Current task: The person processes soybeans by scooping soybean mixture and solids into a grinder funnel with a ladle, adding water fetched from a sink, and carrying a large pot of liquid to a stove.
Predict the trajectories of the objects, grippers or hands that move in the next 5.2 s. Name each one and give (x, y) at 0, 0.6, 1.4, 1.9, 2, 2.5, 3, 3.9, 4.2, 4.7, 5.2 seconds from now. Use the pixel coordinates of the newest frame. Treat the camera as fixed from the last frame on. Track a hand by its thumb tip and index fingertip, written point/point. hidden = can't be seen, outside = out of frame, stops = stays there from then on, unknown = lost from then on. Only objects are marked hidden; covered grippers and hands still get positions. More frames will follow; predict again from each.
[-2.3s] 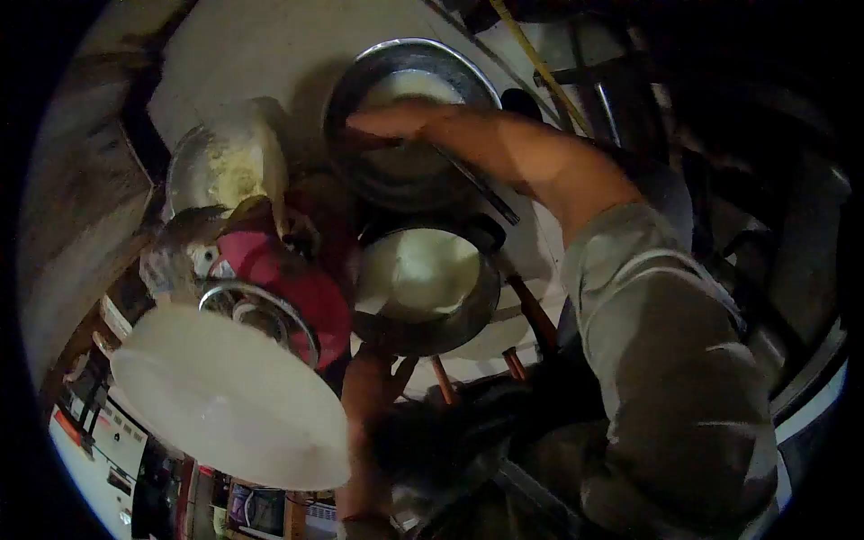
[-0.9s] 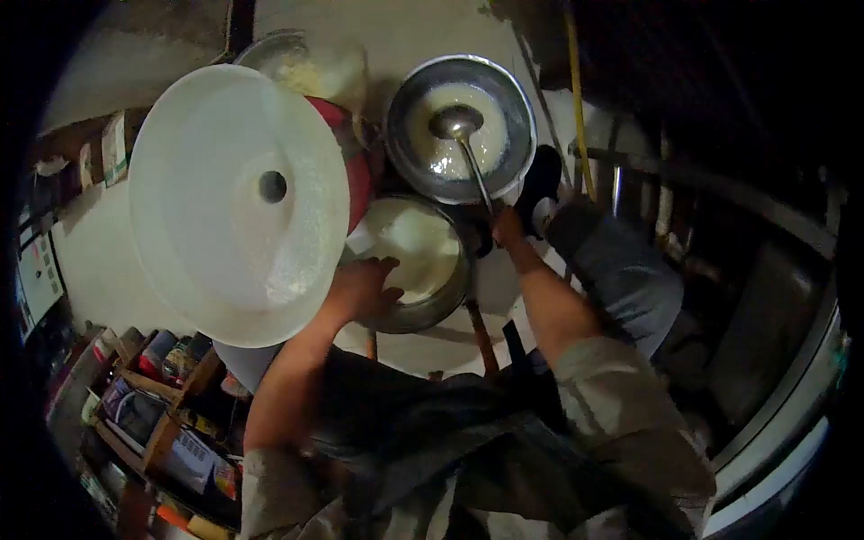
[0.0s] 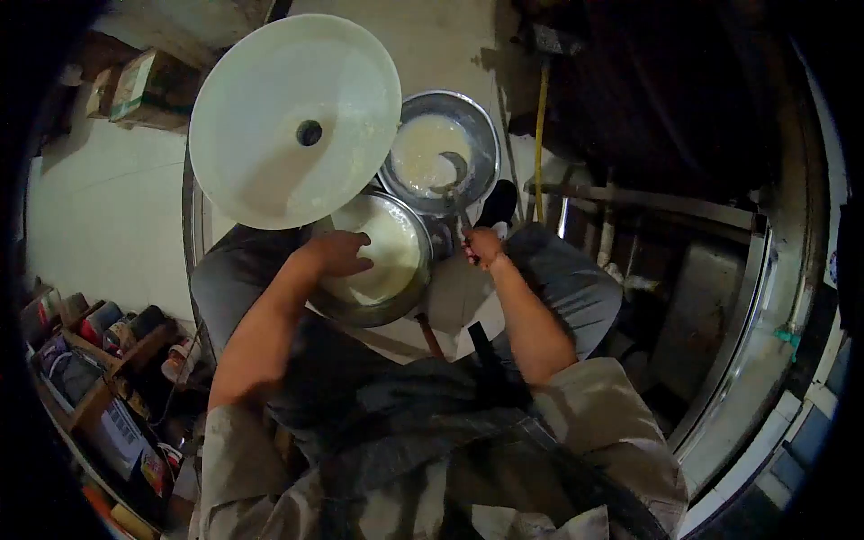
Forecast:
long-handled steel ladle: (456, 189) (457, 199) (426, 462) (319, 400) (318, 391) (339, 358) (397, 270) (479, 166) (451, 147) (426, 187) (487, 220)
left hand: (368, 266)/(365, 243) (361, 281)/(356, 257) (362, 301)/(360, 279) (362, 300)/(357, 279) (362, 297)/(355, 279) (365, 298)/(360, 273) (364, 295)/(359, 278) (378, 274)/(377, 254) (383, 272)/(381, 254) (379, 271)/(377, 253) (376, 272)/(372, 251)
right hand: (463, 234)/(464, 243) (478, 249)/(470, 252) (562, 435)/(519, 412) (488, 420)/(468, 394) (487, 418)/(467, 392) (486, 411)/(473, 381) (490, 391)/(491, 354) (460, 212)/(471, 207) (456, 192)/(454, 199) (446, 228)/(447, 232) (520, 282)/(509, 283)

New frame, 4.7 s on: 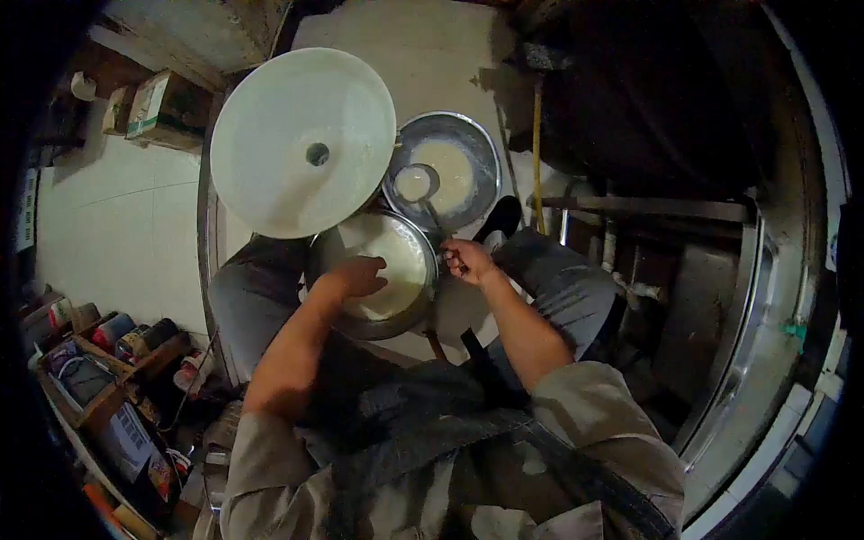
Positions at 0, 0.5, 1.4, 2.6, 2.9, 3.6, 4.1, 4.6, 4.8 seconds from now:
long-handled steel ladle: (427, 204) (479, 218) (349, 265) (468, 191) (476, 204) (427, 211) (434, 242) (431, 242) (423, 245)
left hand: (383, 283)/(382, 267) (381, 284)/(377, 265) (377, 296)/(373, 280) (413, 316)/(414, 299) (442, 311)/(451, 310) (423, 320)/(425, 306) (145, 322)/(147, 311) (267, 337)/(286, 319) (415, 308)/(420, 305)
right hand: (447, 243)/(448, 246) (513, 288)/(503, 290) (487, 411)/(470, 384) (501, 380)/(495, 349) (470, 280)/(464, 275) (446, 265)/(434, 267) (455, 277)/(442, 283) (454, 274)/(438, 280) (440, 273)/(427, 275)

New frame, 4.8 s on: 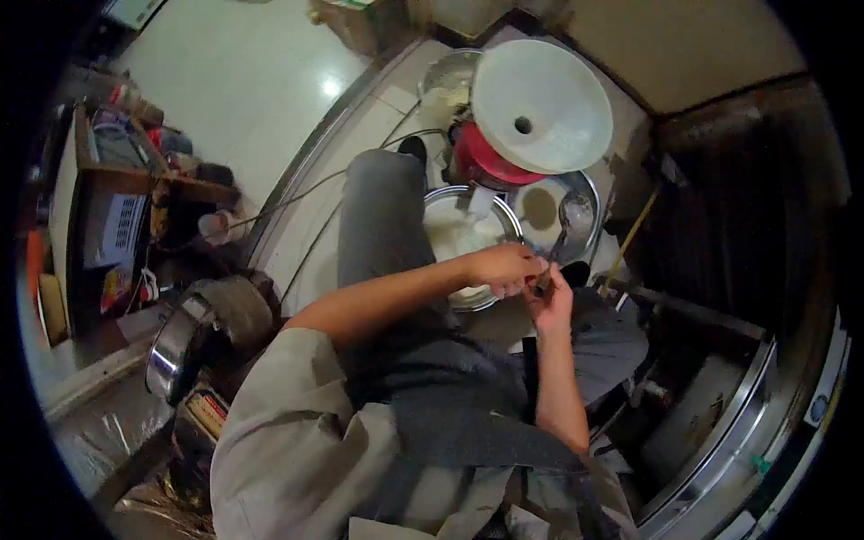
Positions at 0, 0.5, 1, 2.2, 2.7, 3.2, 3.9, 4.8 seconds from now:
long-handled steel ladle: (564, 234) (609, 216) (610, 202) (729, 227) (658, 117) (565, 82) (585, 95) (553, 93)
wide steel basin: (558, 216) (558, 216) (547, 213) (687, 224) (719, 194) (703, 158) stops
left hand: (544, 270)/(535, 276) (577, 267)/(565, 272) (575, 252)/(567, 251) (618, 350)/(625, 324) (507, 331)/(523, 280) (458, 306)/(478, 269) (474, 290)/(489, 258) (466, 275)/(477, 253)
right hand: (556, 264)/(544, 261) (590, 252)/(579, 255) (540, 265)/(534, 267) (724, 303)/(719, 306) (780, 290)/(775, 288) (787, 235)/(779, 237) (796, 231)/(787, 234) (792, 233)/(786, 238)

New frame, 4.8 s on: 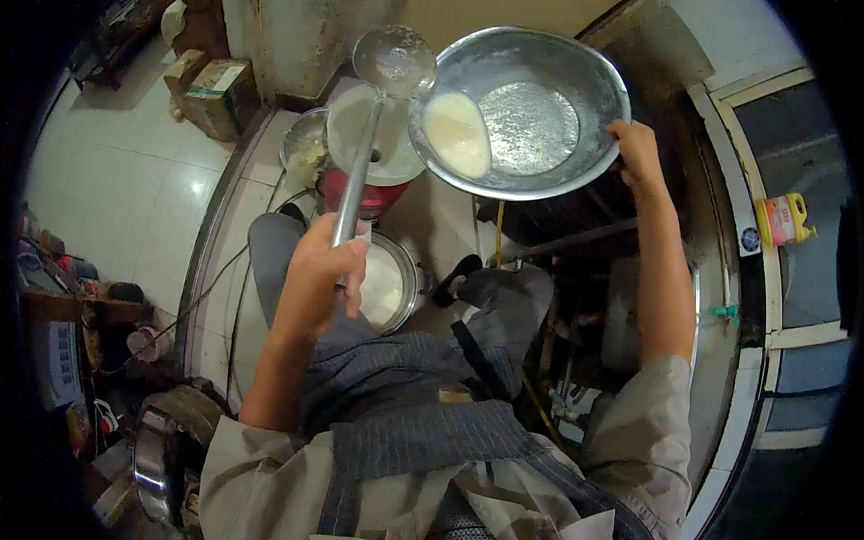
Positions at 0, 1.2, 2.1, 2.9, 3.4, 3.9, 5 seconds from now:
right hand: (610, 124)/(607, 131) (603, 119)/(601, 127) (605, 118)/(601, 124) (602, 109)/(601, 119) (605, 123)/(605, 131) (610, 120)/(607, 127) (603, 101)/(605, 114)

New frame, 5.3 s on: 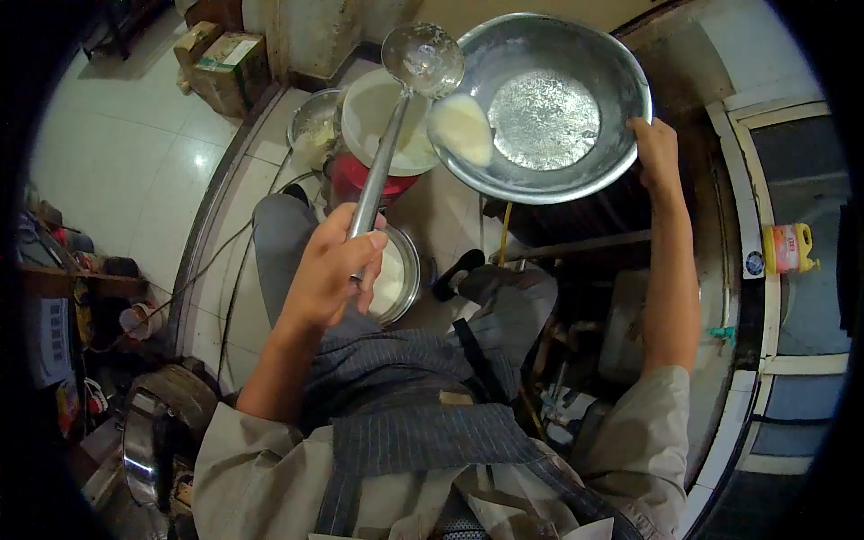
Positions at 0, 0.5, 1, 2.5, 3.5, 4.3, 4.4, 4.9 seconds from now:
long-handled steel ladle: (401, 107) (410, 132) (413, 123) hidden (401, 102) stops
wide steel basin: (540, 108) (542, 131) (542, 122) (541, 106) (535, 98) (527, 89) (521, 84) (506, 82)
right hand: (633, 122)/(629, 131) (642, 138)/(638, 147) (639, 115)/(636, 122) (635, 118)/(631, 127) (627, 101)/(627, 110) (618, 81)/(620, 89) (609, 73)/(612, 82) (591, 68)/(604, 83)

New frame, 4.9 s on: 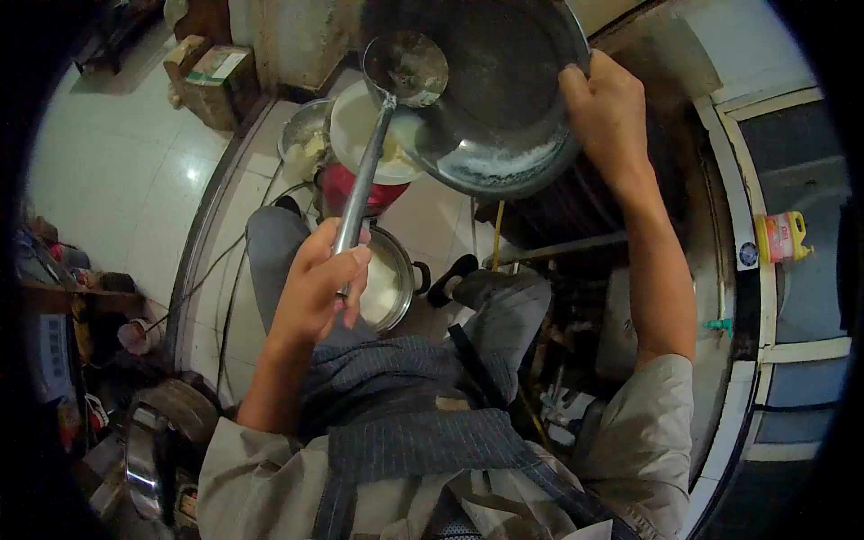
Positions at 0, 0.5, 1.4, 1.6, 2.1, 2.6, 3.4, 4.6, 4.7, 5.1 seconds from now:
long-handled steel ladle: (385, 116) (401, 116) (475, 206) (451, 214) (415, 214) (432, 224) (425, 227) stops
wide steel basin: (489, 88) (519, 105) (474, 209) (456, 214) (429, 208) (432, 220) stops
left hand: (359, 251)/(366, 242) (387, 245)/(391, 231) (486, 231)/(480, 239) (469, 230)/(465, 237) (436, 219)/(440, 225) (464, 254)/(460, 260) (436, 270)/(431, 270) (361, 206)/(363, 210) (343, 194)/(347, 197) (338, 94)/(334, 77)
right hand: (571, 69)/(584, 83) (612, 126)/(611, 134) (493, 248)/(492, 248) (474, 243)/(471, 245) (438, 239)/(431, 243) (437, 248)/(433, 254) (729, 295)/(732, 298) (617, 148)/(606, 154) (555, 157)/(544, 165) (454, 186)/(452, 189)

